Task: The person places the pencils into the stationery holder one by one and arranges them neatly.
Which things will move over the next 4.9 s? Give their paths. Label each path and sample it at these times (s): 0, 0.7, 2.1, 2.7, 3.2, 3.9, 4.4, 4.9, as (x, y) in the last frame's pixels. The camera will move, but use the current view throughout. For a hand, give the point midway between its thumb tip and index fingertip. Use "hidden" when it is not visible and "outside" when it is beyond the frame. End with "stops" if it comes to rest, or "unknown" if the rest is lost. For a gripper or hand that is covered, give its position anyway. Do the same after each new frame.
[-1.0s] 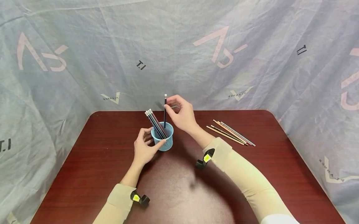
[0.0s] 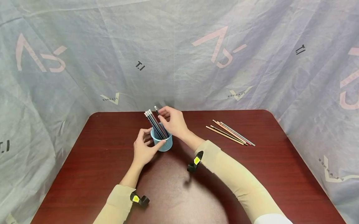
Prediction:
yellow pencil with white eraser: (225, 136) (225, 136) (225, 136) (225, 136) (224, 135) (222, 133) (218, 123) (212, 118)
right hand: (160, 115) (159, 116) (200, 113) (215, 123) (223, 132) (221, 132) (217, 120) (212, 115)

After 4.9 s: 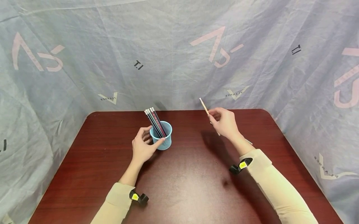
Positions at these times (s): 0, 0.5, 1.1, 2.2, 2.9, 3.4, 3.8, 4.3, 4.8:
yellow pencil with white eraser: (210, 117) (204, 113) (199, 105) (162, 118) (158, 123) stops
right hand: (210, 114) (205, 110) (201, 104) (164, 117) (161, 124) (159, 126) (160, 125) (175, 115) (198, 111)

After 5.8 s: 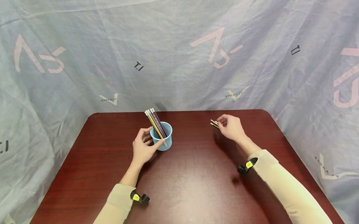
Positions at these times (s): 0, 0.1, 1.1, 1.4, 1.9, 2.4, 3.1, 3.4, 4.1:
black pencil with white eraser: (227, 133) (227, 133) (227, 133) (226, 133) (225, 133) (219, 126) (209, 117) (198, 109) (179, 105)
right hand: (220, 122) (221, 123) (224, 130) (224, 130) (222, 130) (218, 122) (206, 110) (199, 105) (183, 101)

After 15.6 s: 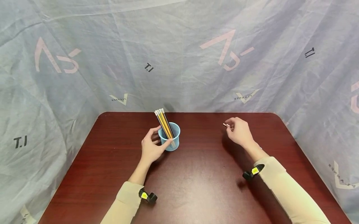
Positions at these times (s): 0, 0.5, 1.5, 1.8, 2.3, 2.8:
right hand: (230, 125) (238, 133) stops

